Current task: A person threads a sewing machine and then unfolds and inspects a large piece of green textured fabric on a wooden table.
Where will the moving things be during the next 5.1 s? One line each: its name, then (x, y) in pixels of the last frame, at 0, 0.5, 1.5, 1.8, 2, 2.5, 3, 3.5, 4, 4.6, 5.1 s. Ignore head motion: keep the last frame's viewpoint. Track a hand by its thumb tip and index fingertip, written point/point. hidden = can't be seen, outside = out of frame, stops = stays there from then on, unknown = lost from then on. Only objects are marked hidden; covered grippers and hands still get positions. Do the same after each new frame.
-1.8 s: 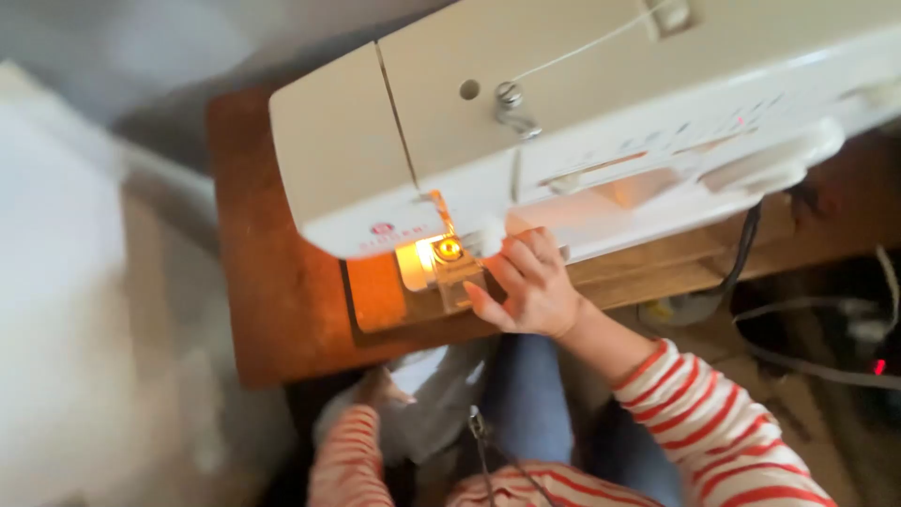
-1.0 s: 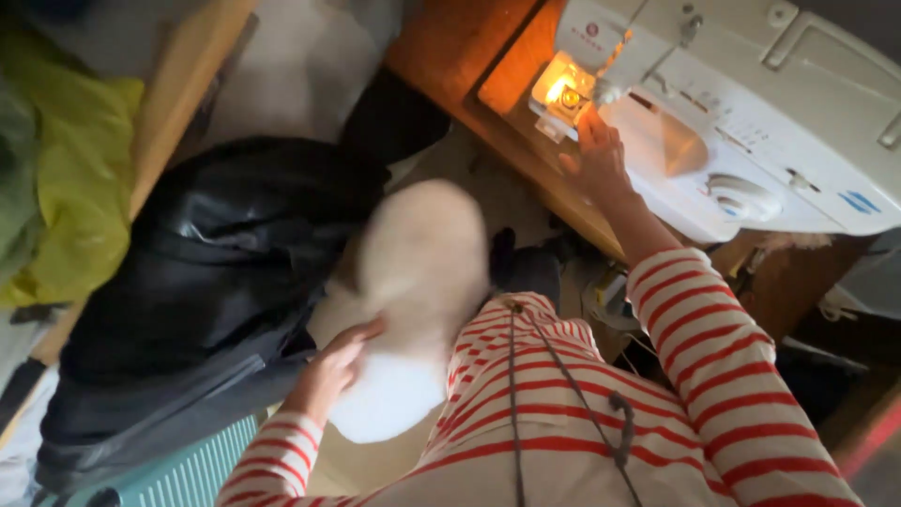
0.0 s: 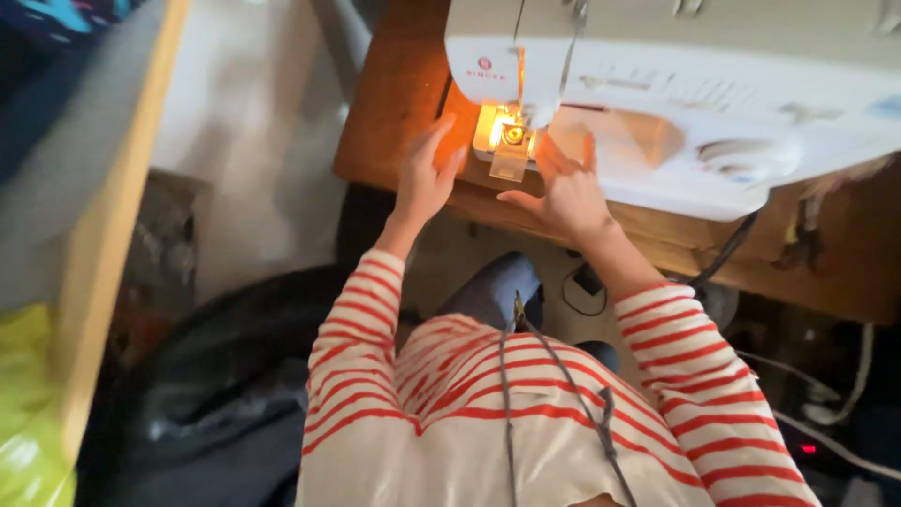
white sewing thread: hidden hidden (489, 164) (520, 164) (512, 170) (508, 169) (486, 179) (469, 188) (471, 196) (461, 178) (495, 136)
left hand: (468, 150)/(455, 120) (527, 114)/(514, 85) (483, 161)/(481, 165) (406, 208)/(411, 218) (392, 336)/(428, 299) (492, 170)/(498, 168) (482, 184)/(481, 185) (458, 202)/(462, 204) (461, 207)/(463, 209) (453, 178)/(459, 181) (474, 133)/(483, 120)
right hand: (501, 193)/(535, 147) (528, 179)/(544, 161) (503, 161)/(495, 166) (526, 174)/(523, 180) (516, 181)/(518, 183) (515, 176)/(518, 179) (559, 169)/(571, 147) (528, 187)/(540, 146) (457, 234)/(461, 174) (463, 189)/(468, 181) (512, 148)/(508, 147)

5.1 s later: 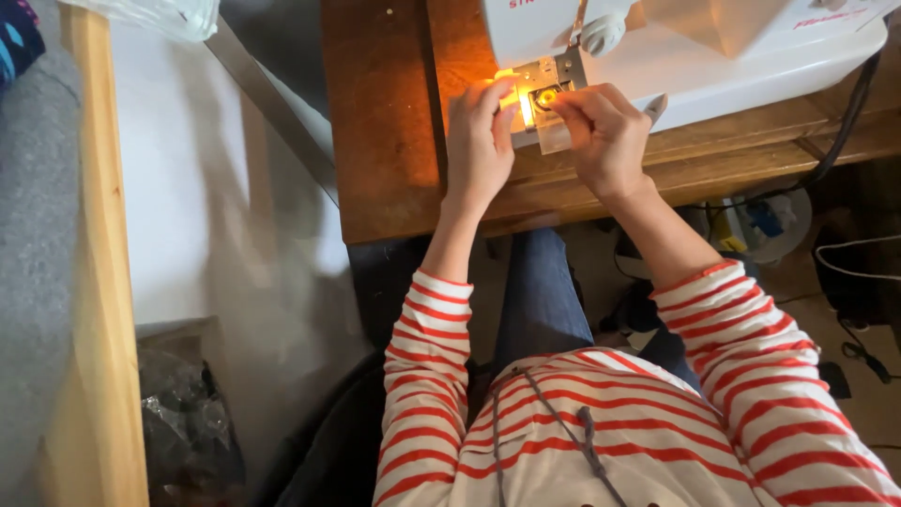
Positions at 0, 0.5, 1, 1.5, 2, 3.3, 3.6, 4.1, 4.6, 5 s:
white sewing thread: (536, 96) (559, 116) (557, 124) (553, 69) (554, 68) (557, 63) (557, 65) (557, 63) (558, 60) (548, 75)
left hand: (508, 105)/(513, 85) (551, 131)/(552, 105) (555, 121)/(555, 124) (513, 80)/(532, 63) (543, 67)/(549, 56) (538, 67)/(544, 44) (538, 68)/(545, 45) (539, 66)/(548, 43) (548, 63)/(561, 49) (530, 72)/(523, 69)
right hand: (564, 98)/(558, 100) (573, 123)/(571, 116) (562, 131)/(560, 127) (584, 79)/(583, 106) (573, 74)/(583, 107) (581, 81)/(585, 96) (580, 82)/(585, 96) (578, 76)/(587, 92) (581, 78)/(585, 92) (571, 82)/(566, 99)

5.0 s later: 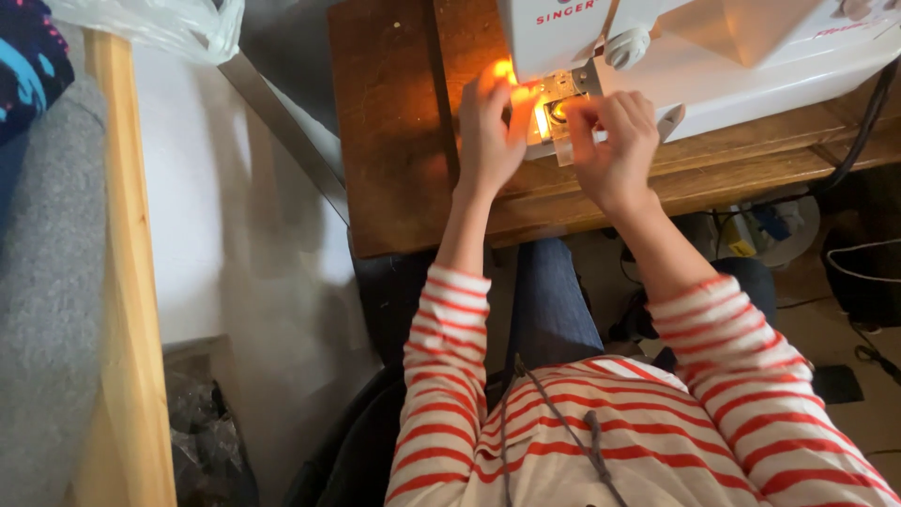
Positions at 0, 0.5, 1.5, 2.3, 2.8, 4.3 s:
white sewing thread: (553, 97) (621, 184) (589, 159) (619, 187) (605, 187) (563, 86)
small thread snips: (520, 365) (520, 365) (562, 295) (616, 225) hidden (592, 354)
left hand: (535, 95)/(528, 91) (609, 185)/(616, 177) (573, 172)/(580, 161) (601, 190)/(611, 185) (598, 192)/(607, 186) (549, 89)/(542, 70)
right hand: (576, 104)/(571, 121) (653, 179)/(652, 190) (570, 321)/(561, 301) (636, 218)/(593, 250) (624, 305)/(618, 342) (579, 91)/(584, 108)

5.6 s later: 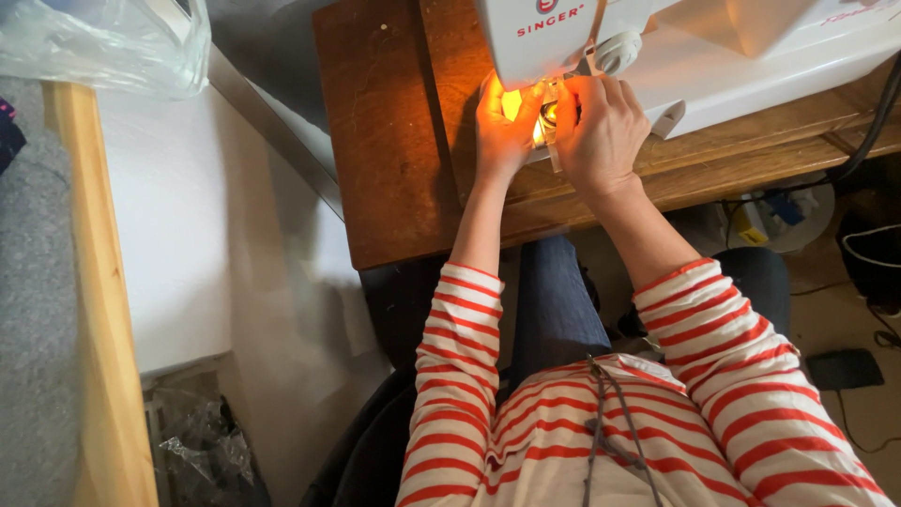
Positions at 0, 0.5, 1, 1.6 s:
left hand: (537, 88)/(526, 63) (545, 83)/(537, 60) (549, 88)/(561, 69) (545, 85)/(566, 70)

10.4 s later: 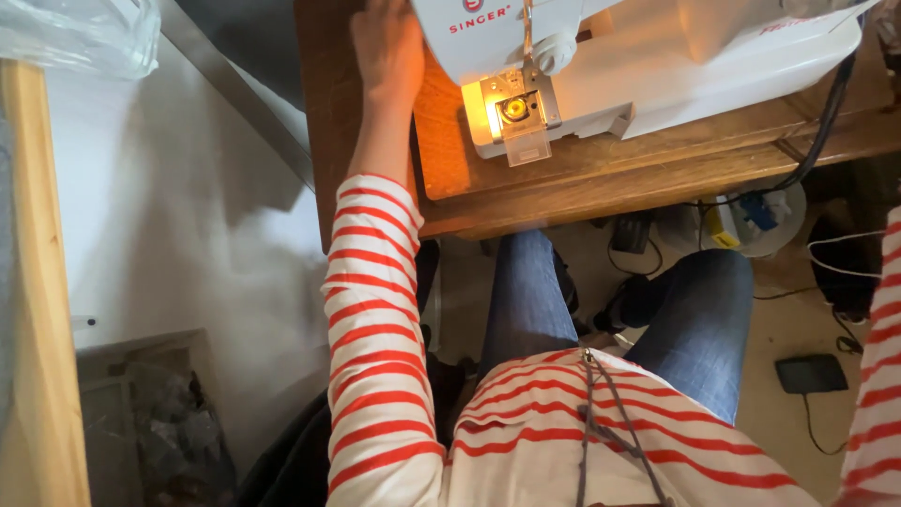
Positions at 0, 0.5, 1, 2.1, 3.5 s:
clear plastic bobbin cover: (527, 145) (527, 145) (520, 123) (525, 128) (525, 128)
left hand: (402, 23)/outside (531, 170)/(488, 112) (518, 141)/(482, 114) (527, 259)/(518, 243) (687, 229)/(705, 199)

